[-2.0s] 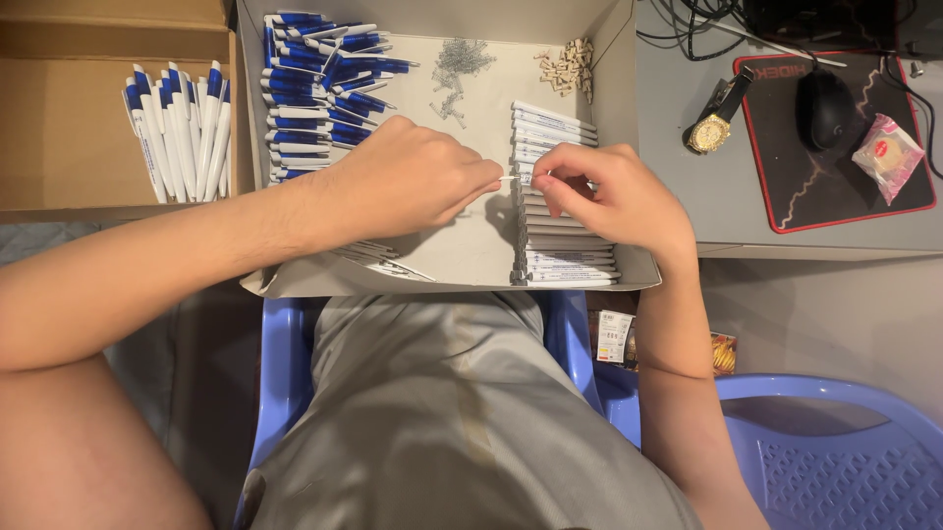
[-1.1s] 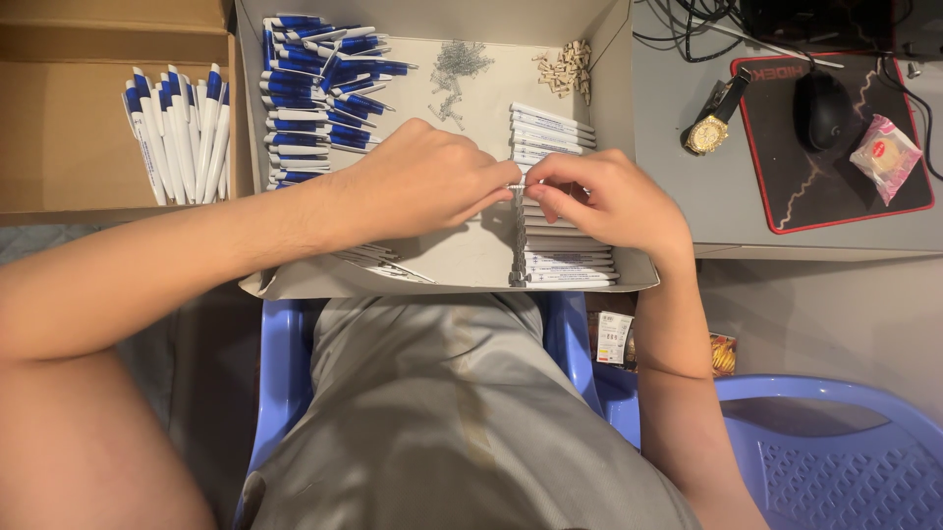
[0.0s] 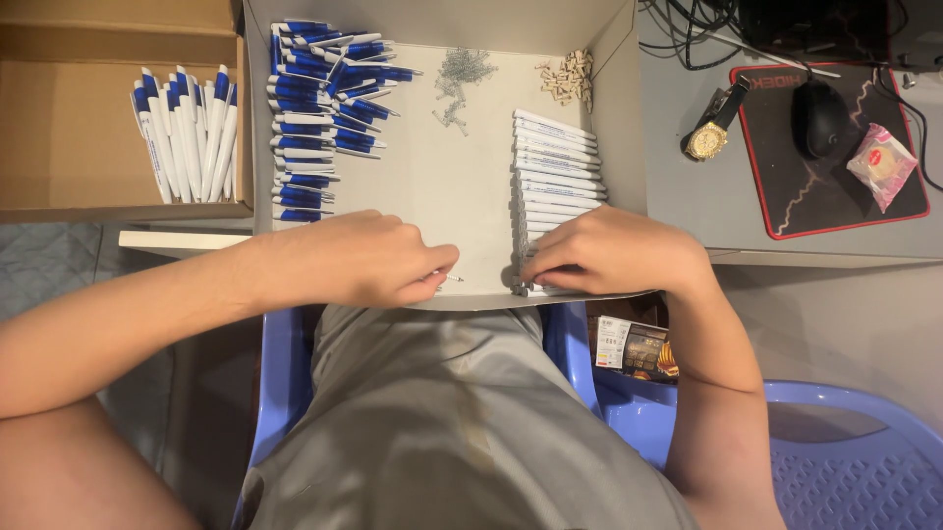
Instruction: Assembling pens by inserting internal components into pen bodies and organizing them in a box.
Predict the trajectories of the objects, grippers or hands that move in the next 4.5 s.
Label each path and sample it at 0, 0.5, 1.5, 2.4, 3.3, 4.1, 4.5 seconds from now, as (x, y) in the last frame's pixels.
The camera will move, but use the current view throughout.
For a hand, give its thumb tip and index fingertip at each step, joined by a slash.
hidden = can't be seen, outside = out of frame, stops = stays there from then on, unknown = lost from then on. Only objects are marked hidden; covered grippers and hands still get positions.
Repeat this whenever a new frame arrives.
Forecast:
thin white ink refill: (446, 278) (447, 264) (465, 185) hidden hidden hidden hidden
small metal spring: (455, 280) (456, 267) (478, 187) hidden hidden hidden hidden
white pen barrel: (567, 290) (563, 289) (550, 190) (513, 185) (479, 209) (474, 209) (469, 220)
left hand: (434, 276)/(420, 278) (437, 263)/(423, 265) (457, 180)/(428, 187) (476, 208)/(491, 169) (453, 208)/(472, 196) (452, 204)/(470, 201) (457, 208)/(469, 217)
right hand: (537, 279)/(535, 285) (542, 287)/(547, 291) (536, 194)/(521, 183) (498, 196)/(495, 186) (491, 207)/(484, 199) (601, 71)/(617, 92) (622, 78)/(610, 93)

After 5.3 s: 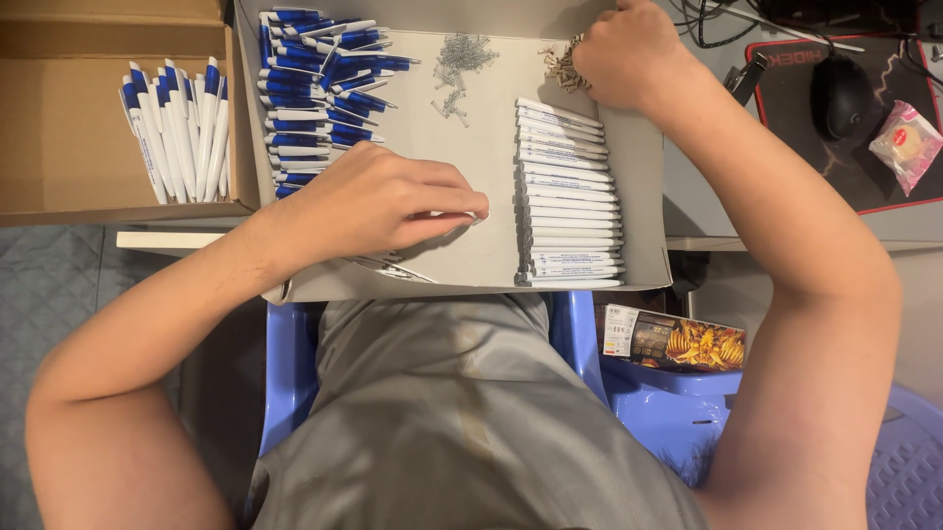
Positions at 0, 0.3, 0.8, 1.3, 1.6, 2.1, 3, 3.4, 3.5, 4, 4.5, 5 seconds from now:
white pen barrel: (471, 216) (473, 218) (475, 218) (476, 217) (477, 217) (478, 218) (485, 221) (475, 176) (475, 175) (476, 179) (474, 194) (487, 155)
small beige click mechanism piece: hidden hidden hidden hidden hidden hidden (504, 159) (485, 172) (483, 171) (476, 171) hidden hidden
left hand: (459, 213)/(475, 213) (463, 215)/(477, 214) (466, 216)/(483, 212) (466, 217)/(485, 214) (467, 218)/(487, 213) (467, 218)/(487, 213) (471, 217)/(481, 218) (469, 186)/(461, 158) (470, 186)/(458, 155) (470, 185)/(463, 154) (474, 170)/(451, 132) (427, 89)/(420, 73)
right hand: (607, 74)/(612, 74) (609, 78)/(614, 78) (614, 75)/(616, 81) (620, 71)/(619, 82) (614, 75)/(618, 84) (598, 81)/(607, 85) (516, 159)/(505, 156) (501, 175)/(494, 171) (498, 174)/(489, 170) (502, 166)/(483, 171) (484, 187)/(461, 150) (492, 171)/(462, 140)

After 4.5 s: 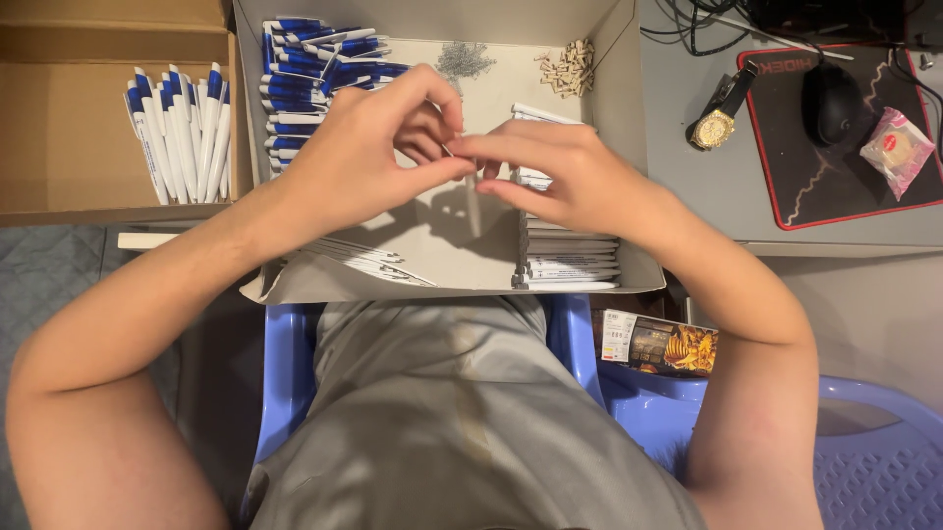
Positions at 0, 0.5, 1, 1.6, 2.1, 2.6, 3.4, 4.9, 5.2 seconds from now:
white pen barrel: (471, 194) (485, 156) (488, 161) (480, 161) (481, 158) (504, 148) (514, 144) (496, 167) (481, 186)
blue pen top with white clip: hidden hidden hidden hidden (402, 66) (422, 41) (438, 130) (408, 167) (390, 188)
left hand: (471, 171)/(450, 132) (427, 92)/(419, 76) (368, 43)/(366, 44) (388, 69)/(391, 62) (395, 64)/(394, 59) (426, 48)/(416, 32) (446, 132)/(445, 119) (419, 169)/(436, 162) (401, 189)/(420, 183)
right hand: (481, 187)/(459, 151) (489, 172)/(461, 141) (490, 171)/(456, 148) (520, 165)/(447, 145) (490, 169)/(450, 142) (495, 155)/(463, 122) (496, 147)/(482, 139) (515, 178)/(488, 153) (547, 194)/(526, 173)

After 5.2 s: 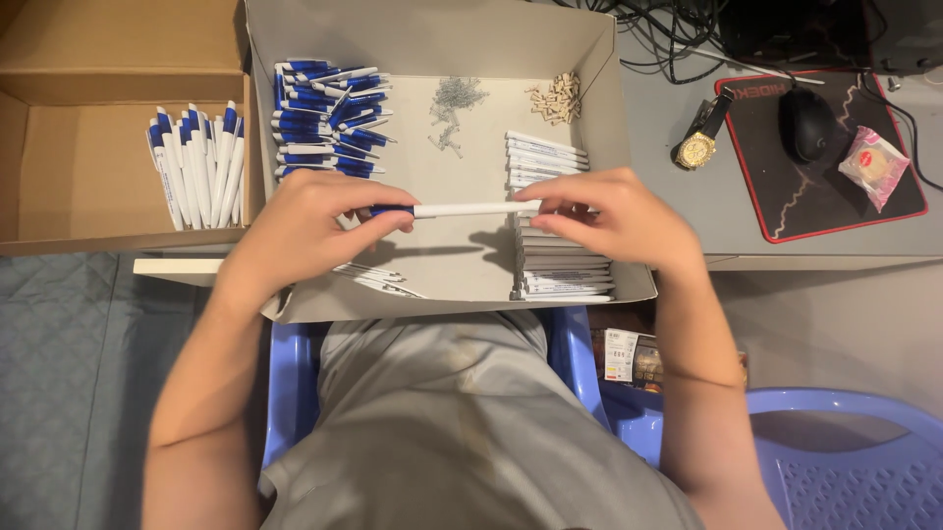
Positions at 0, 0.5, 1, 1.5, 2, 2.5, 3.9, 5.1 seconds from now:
white pen barrel: (476, 209) (491, 218) stops
blue pen top with white clip: (390, 212) (410, 221) stops
left hand: (401, 213)/(419, 207) (422, 227)/(439, 220) stops
right hand: (539, 215)/(519, 196) (537, 219)/(518, 211) (531, 219)/(514, 220) (529, 221)/(512, 223) (529, 218)/(513, 226) (528, 214)/(535, 243) (530, 218)/(523, 232) (536, 222)/(521, 206)

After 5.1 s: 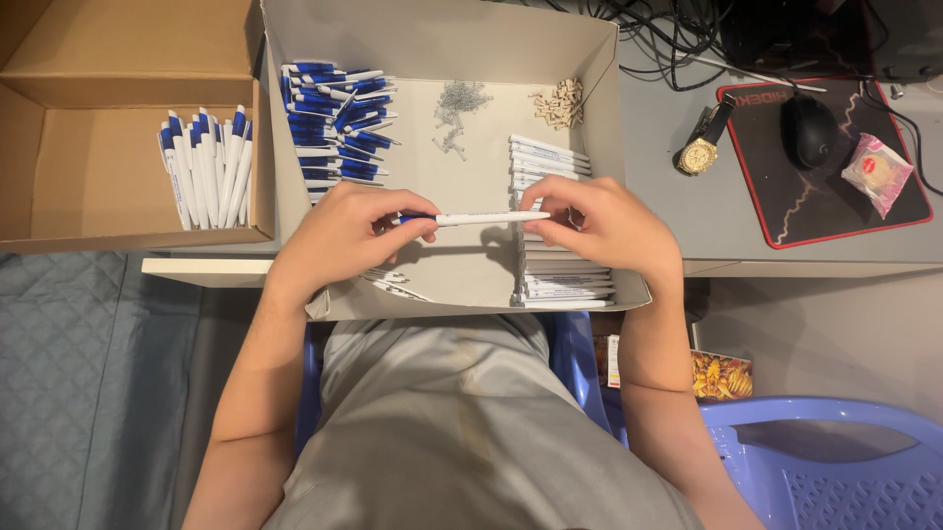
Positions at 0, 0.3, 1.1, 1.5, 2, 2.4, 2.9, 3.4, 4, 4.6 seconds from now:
right hand: (538, 223)/(523, 206) (535, 219)/(517, 216) (533, 216)/(521, 230) (530, 212)/(542, 245) (535, 221)/(520, 208) (533, 216)/(515, 219) (534, 212)/(521, 229) (532, 208)/(533, 235) (534, 217)/(518, 212) (533, 211)/(526, 230)

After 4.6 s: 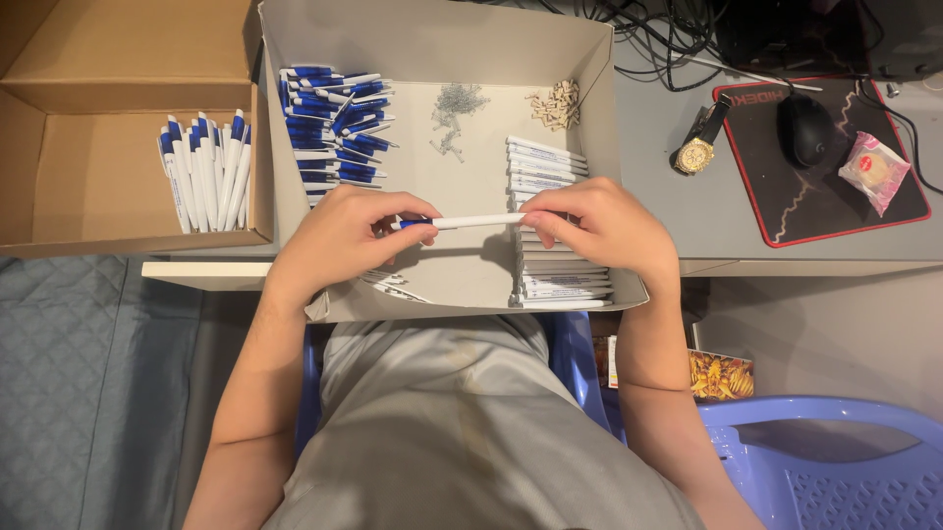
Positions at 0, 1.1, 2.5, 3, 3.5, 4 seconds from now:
right hand: (531, 212)/(524, 231) (528, 221)/(530, 236) (532, 221)/(521, 219) (527, 215)/(528, 234) (528, 212)/(544, 244) (530, 222)/(535, 238)

